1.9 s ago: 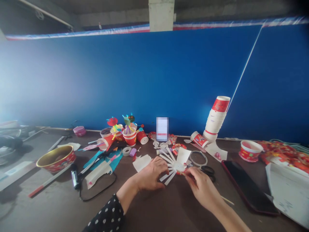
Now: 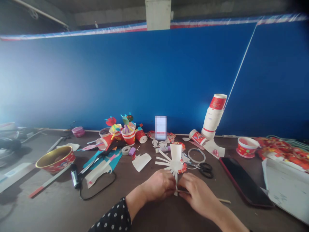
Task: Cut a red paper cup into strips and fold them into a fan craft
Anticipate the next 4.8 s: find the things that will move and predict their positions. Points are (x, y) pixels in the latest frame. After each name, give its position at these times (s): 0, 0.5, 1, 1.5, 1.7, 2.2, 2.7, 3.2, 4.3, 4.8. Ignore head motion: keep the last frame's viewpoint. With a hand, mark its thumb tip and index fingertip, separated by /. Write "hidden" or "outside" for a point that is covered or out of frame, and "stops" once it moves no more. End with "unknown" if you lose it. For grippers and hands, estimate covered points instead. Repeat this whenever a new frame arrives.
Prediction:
thin wooden stick: (222, 200) (221, 201) (218, 201) (215, 196) (216, 196) (217, 200) (217, 199) (218, 197) (221, 203) (219, 199)
left hand: (177, 191)/(174, 194) (172, 189)/(174, 193) (167, 190)/(170, 195) (166, 189)/(169, 194) (166, 188)/(170, 194) (173, 193)/(173, 197) (178, 197)/(173, 197) (173, 189)/(174, 195) stops
right hand: (182, 192)/(178, 191) (179, 193)/(178, 197) (177, 193)/(176, 195) (177, 195)/(177, 195) (177, 195)/(178, 197) (174, 194)/(176, 195) (175, 193)/(176, 192) (181, 189)/(178, 188) (183, 187)/(180, 190) (183, 187)/(181, 192)

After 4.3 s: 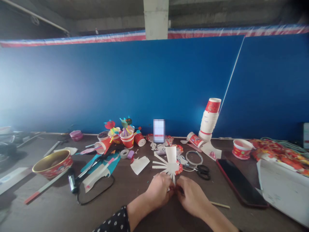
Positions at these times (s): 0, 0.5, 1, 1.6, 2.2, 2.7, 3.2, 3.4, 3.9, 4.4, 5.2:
thin wooden stick: (218, 204) (216, 200) (215, 200) (215, 199) (219, 200) (214, 198) (213, 196) (213, 195) (211, 194) (210, 193) (210, 196)
left hand: (173, 192)/(173, 193) (173, 192)/(173, 195) (172, 193)/(172, 195) (171, 192)/(172, 194) (173, 192)/(174, 195) (172, 190)/(171, 194) (171, 190)/(171, 193) (171, 189)/(170, 192) (173, 188)/(170, 192) (170, 187)/(170, 191) (173, 185)/(171, 190)
right hand: (181, 189)/(178, 192) (181, 189)/(179, 194) (183, 191)/(179, 197) (182, 189)/(178, 196) (185, 188)/(181, 196) (184, 194)/(178, 199) (183, 193)/(178, 198) (182, 191)/(178, 197) (181, 194)/(176, 196) (179, 193)/(175, 196) (182, 196)/(175, 193)

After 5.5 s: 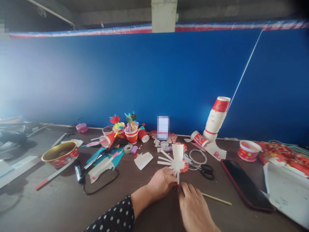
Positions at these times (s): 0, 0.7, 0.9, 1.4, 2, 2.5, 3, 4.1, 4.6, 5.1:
thin wooden stick: (215, 198) (216, 199) (216, 198) (216, 197) (215, 193) (216, 191) (218, 196) (215, 192) (214, 189) (212, 187)
left hand: (178, 181)/(176, 188) (177, 181)/(175, 185) (177, 180)/(176, 185) (176, 181)/(176, 184) (177, 178)/(175, 182) (177, 178)/(178, 183) (177, 183)/(177, 188) (173, 185)/(176, 187) (176, 184)/(176, 185) (175, 184)/(177, 184)
right hand: (186, 194)/(178, 189) (184, 192)/(177, 189) (184, 191)/(177, 188) (185, 187)/(178, 187) (185, 186)/(178, 182) (184, 177)/(177, 180) (186, 182)/(180, 185) (187, 190)/(180, 191) (185, 187)/(180, 182) (185, 188)/(178, 181)

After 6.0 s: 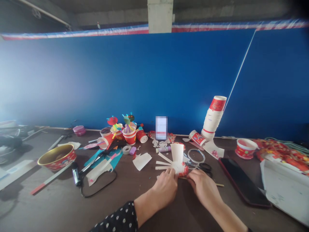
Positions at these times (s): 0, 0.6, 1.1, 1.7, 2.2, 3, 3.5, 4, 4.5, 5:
thin wooden stick: (218, 185) (217, 183) (217, 181) (208, 175) (205, 179) (201, 189) (213, 189) stops
left hand: (175, 184)/(176, 179) (176, 183)/(177, 180) (178, 174)/(175, 178) (178, 174)/(175, 176) (176, 169)/(176, 173) (179, 192)/(177, 192) (177, 189)/(177, 190) (176, 188)/(178, 190) (175, 188)/(177, 190) (173, 190)/(175, 192)
right hand: (188, 176)/(183, 178) (191, 177)/(186, 178) (192, 175)/(188, 179) (203, 174)/(200, 178) (200, 176)/(200, 181) (195, 187)/(193, 192) (184, 188)/(179, 193) (184, 187)/(181, 192) (184, 187)/(184, 196) (184, 187)/(183, 195)

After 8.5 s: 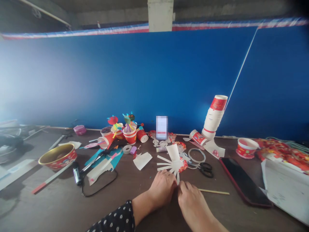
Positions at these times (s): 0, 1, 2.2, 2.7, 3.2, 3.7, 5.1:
thin wooden stick: (213, 191) (213, 189) (211, 184) (210, 183) (209, 183) (209, 183) (212, 178)
left hand: (174, 186)/(174, 187) (175, 183)/(175, 188) (170, 184)/(177, 185) (174, 184)/(174, 184) (175, 187)/(176, 183) (173, 184)/(176, 183) (175, 184)/(177, 176)
right hand: (185, 191)/(178, 190) (185, 188)/(179, 190) (184, 187)/(178, 187) (185, 184)/(179, 183) (186, 189)/(178, 180) (186, 187)/(178, 179) (184, 177)/(177, 175)

